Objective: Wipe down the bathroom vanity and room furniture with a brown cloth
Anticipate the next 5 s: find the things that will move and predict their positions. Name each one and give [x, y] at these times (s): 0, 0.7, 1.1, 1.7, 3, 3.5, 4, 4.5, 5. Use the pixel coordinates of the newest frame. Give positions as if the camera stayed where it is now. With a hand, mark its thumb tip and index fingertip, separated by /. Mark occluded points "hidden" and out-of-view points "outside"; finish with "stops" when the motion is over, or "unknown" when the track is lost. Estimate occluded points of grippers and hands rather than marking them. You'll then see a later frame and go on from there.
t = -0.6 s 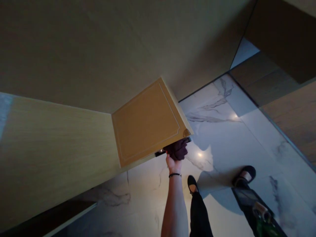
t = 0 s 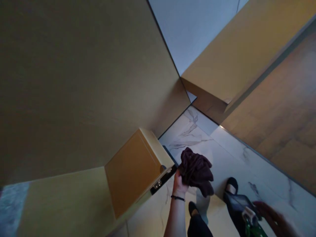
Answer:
brown cloth: [197, 170] [194, 89] [208, 3] [219, 71] [244, 42] [222, 33] [227, 44] outside outside
left hand: [184, 164]/[189, 162] [169, 81]/[173, 83] unknown
right hand: [259, 203]/[252, 200] [216, 91]/[215, 99] outside [224, 77]/[224, 70] [245, 45]/[243, 39] [224, 38]/[220, 34] [231, 38]/[226, 38] outside outside

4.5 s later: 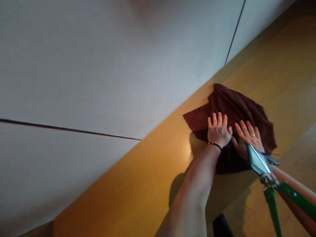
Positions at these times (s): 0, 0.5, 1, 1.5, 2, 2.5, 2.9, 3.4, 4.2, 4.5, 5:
brown cloth: [232, 127] [195, 177] [193, 171] [195, 170] [194, 155] [196, 154] [197, 158] [195, 161] [191, 164] [189, 159] [184, 148]
left hand: [230, 127]/[225, 115] [183, 177]/[183, 164] [186, 178]/[183, 165] [188, 142]/[188, 135] [186, 127]/[185, 124] [186, 124]/[185, 122] [186, 125]/[184, 122] [183, 132]/[182, 128] [175, 140]/[174, 137] [165, 131]/[164, 126] [177, 145]/[171, 139]
right hand: [233, 137]/[236, 124] [191, 186]/[185, 171] [200, 186]/[194, 175] [196, 143]/[188, 136] [191, 126]/[183, 122] [191, 125]/[184, 120] [190, 127]/[184, 121] [188, 134]/[180, 128] [178, 142]/[171, 136] [174, 136]/[168, 128] [187, 151]/[178, 140]

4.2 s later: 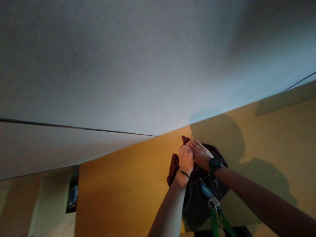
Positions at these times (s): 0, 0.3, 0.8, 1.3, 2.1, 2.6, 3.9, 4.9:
brown cloth: [197, 180] [197, 175] [195, 161] outside [294, 125] outside hidden hidden
left hand: [189, 150]/[189, 145] [183, 138]/[183, 132] [190, 156]/[185, 147] outside unknown
right hand: [192, 153]/[187, 145] [189, 146]/[186, 136] [197, 166]/[193, 153] outside [307, 142]/[294, 130] outside unknown

